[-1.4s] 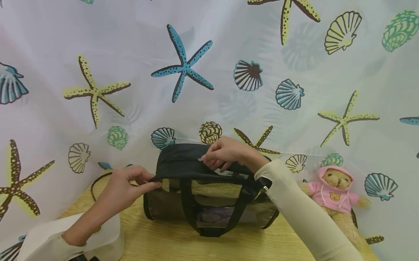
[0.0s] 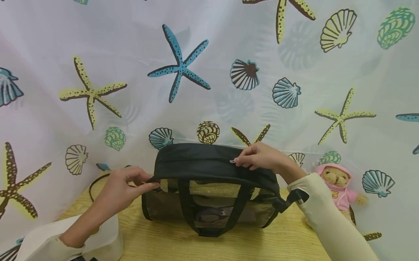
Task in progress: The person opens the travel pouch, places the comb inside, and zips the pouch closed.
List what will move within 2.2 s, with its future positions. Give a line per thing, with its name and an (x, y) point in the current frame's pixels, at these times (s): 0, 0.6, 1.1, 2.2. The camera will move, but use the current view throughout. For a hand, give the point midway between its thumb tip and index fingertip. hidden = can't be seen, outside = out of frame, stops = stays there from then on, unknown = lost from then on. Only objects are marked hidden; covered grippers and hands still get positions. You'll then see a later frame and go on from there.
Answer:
right hand: (223, 158) (234, 161) (244, 163) (259, 173)

